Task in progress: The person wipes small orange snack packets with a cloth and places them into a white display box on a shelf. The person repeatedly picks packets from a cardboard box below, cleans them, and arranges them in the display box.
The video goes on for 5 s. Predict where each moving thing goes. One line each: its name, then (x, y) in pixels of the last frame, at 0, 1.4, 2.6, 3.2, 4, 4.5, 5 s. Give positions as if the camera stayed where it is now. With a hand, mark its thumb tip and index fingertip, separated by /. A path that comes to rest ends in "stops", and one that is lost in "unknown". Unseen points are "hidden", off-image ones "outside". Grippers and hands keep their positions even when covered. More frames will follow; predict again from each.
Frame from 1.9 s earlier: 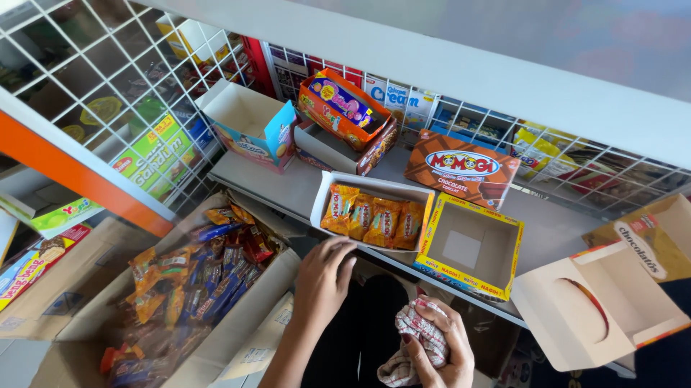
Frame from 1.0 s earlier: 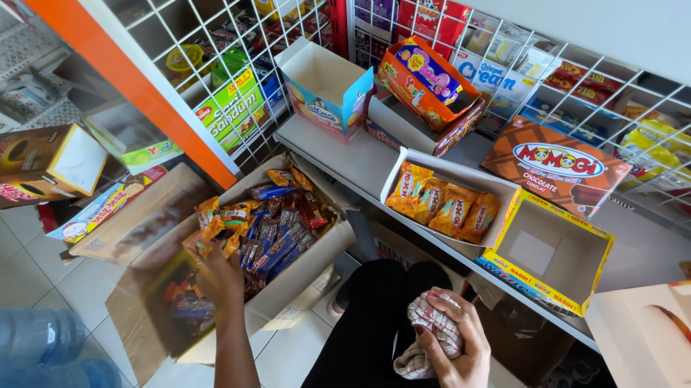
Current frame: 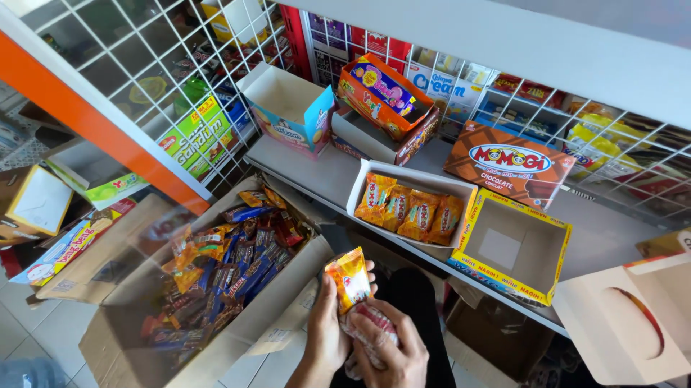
red and white checked cloth: (370, 332) (375, 311) (398, 320) (390, 329) (406, 318) (410, 318) (419, 329)
small orange snack packet: (350, 282) (354, 286) (337, 288) (357, 299) (372, 305) (367, 312) (375, 302)
left hand: (325, 279)/(356, 263) (312, 309)/(349, 271) (304, 278)/(336, 262) (337, 273)/(360, 271) (358, 314)/(380, 278) (362, 315)/(383, 280) (369, 296)/(376, 277)
right hand: (359, 334)/(361, 313) (351, 318)/(351, 300) (382, 328)/(388, 303) (367, 337)/(374, 316) (379, 323)/(394, 300) (385, 320)/(401, 297) (407, 327)/(419, 305)

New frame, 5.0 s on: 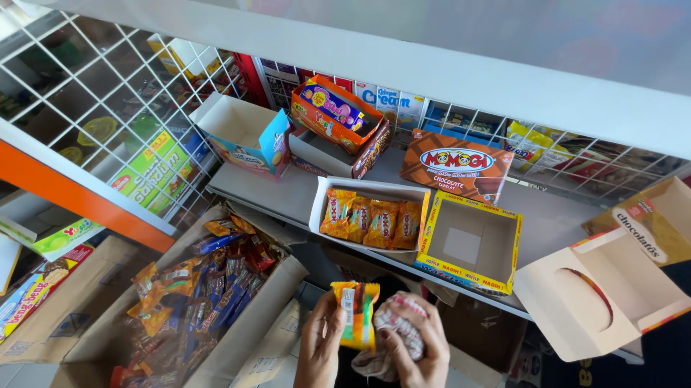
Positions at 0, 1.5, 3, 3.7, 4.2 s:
red and white checked cloth: (394, 334) (385, 339) (418, 351) (384, 337) (388, 335)
small orange snack packet: (355, 314) (340, 276) (365, 218) (357, 223) (357, 223)
small orange snack packet: (179, 278) (179, 278) (179, 278) (187, 281) (191, 269)
left hand: (342, 309)/(349, 289) (333, 283)/(332, 264) (366, 250)/(364, 231) (183, 289)/(186, 263) (211, 273)/(191, 251)
right hand: (383, 335)/(391, 311) (371, 348)/(378, 326) (403, 362)/(413, 336) (386, 332)/(377, 317) (391, 330)/(383, 316)

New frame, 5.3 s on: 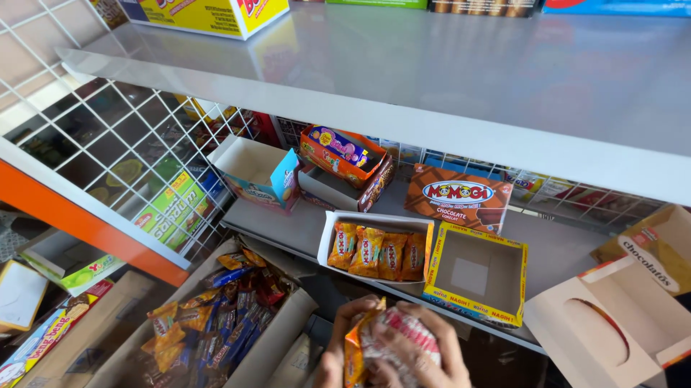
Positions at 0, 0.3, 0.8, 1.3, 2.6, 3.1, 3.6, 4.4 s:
red and white checked cloth: (401, 343) (380, 342) (386, 340) (385, 346) (381, 355) (394, 355) (386, 359) (414, 339)
small orange snack packet: (358, 345) (343, 334) (343, 335) (332, 321) (347, 311) (353, 321) (360, 315) (377, 344)
left hand: (341, 334)/(366, 301) (311, 357)/(341, 297) (327, 340)/(334, 293) (308, 317)/(342, 288) (321, 336)/(343, 293) (343, 320)/(352, 303) (344, 310)/(346, 291) (359, 314)/(382, 305)
right hand: (371, 353)/(382, 325) (351, 364)/(357, 327) (366, 349)/(380, 323) (369, 352)/(376, 325) (367, 361)/(373, 336) (377, 360)/(388, 332) (370, 368)/(381, 339) (391, 348)/(402, 329)

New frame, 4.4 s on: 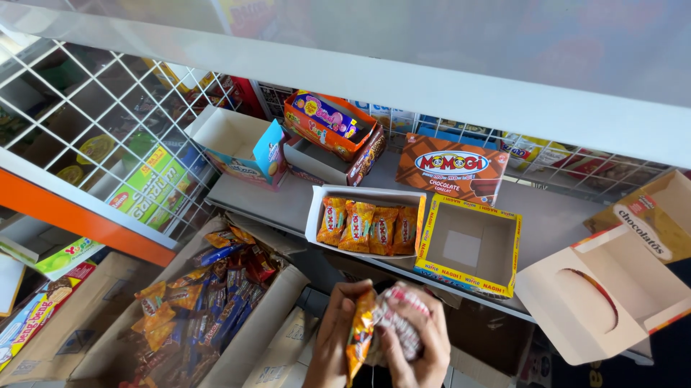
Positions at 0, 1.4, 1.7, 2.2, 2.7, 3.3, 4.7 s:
red and white checked cloth: (399, 321) (370, 346) (394, 319) (398, 328) (399, 327) (417, 344) (453, 362)
small orange snack packet: (361, 332) (344, 310) (365, 317) (361, 301) (374, 297) (350, 249) (385, 227)
left hand: (343, 300)/(366, 288) (322, 291)/(338, 276) (349, 312)/(365, 286) (345, 296)/(360, 283) (359, 313)/(374, 285) (333, 244)/(335, 232) (383, 242)/(381, 215)
right hand: (377, 331)/(387, 312) (352, 354)/(360, 330) (378, 322)/(388, 297) (388, 331)/(395, 304) (377, 336)/(384, 309) (405, 347)/(411, 321) (448, 357)/(458, 335)

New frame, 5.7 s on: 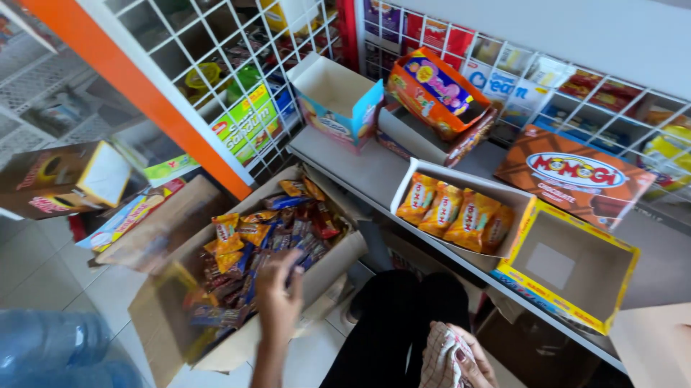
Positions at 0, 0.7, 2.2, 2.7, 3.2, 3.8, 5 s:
red and white checked cloth: (445, 356) (462, 356) (491, 323) (477, 333) (494, 341) (457, 324) (479, 347)
small orange snack packet: (225, 230) (228, 218) (456, 310) (439, 301) (426, 301) (423, 302) (444, 297)
left hand: (300, 266)/(298, 250) (236, 225)/(217, 215) (440, 308)/(464, 283) (407, 292)/(435, 264) (392, 282)/(422, 259) (393, 286)/(435, 269) (436, 307)/(443, 279)
right hand: (464, 351)/(452, 327) (480, 355)/(471, 332) (465, 322)/(483, 297) (451, 335)/(467, 314) (467, 334)/(484, 318) (435, 326)/(448, 302) (451, 344)/(466, 323)

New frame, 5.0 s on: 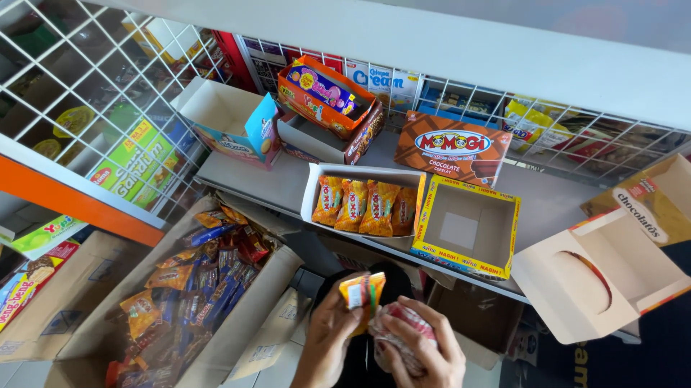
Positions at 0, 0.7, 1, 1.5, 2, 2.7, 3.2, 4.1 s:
red and white checked cloth: (403, 336) (410, 315) (368, 340) (386, 330) (410, 315) (404, 319) (381, 342) (418, 309)
small orange snack packet: (363, 299) (376, 315) (346, 293) (339, 291) (377, 298) (371, 305) (360, 290) (376, 320)
left hand: (360, 309)/(364, 279) (371, 318)/(389, 289) (329, 299)/(343, 262) (320, 299)/(332, 260) (360, 315)/(380, 282) (353, 309)/(379, 279) (347, 306)/(349, 263) (356, 334)/(374, 286)
right hand: (379, 342)/(386, 317) (391, 320)/(399, 292) (351, 348)/(354, 326) (367, 338)/(370, 307) (392, 322)/(399, 296) (383, 321)/(393, 295) (359, 353)/(369, 325) (394, 315)/(403, 288)

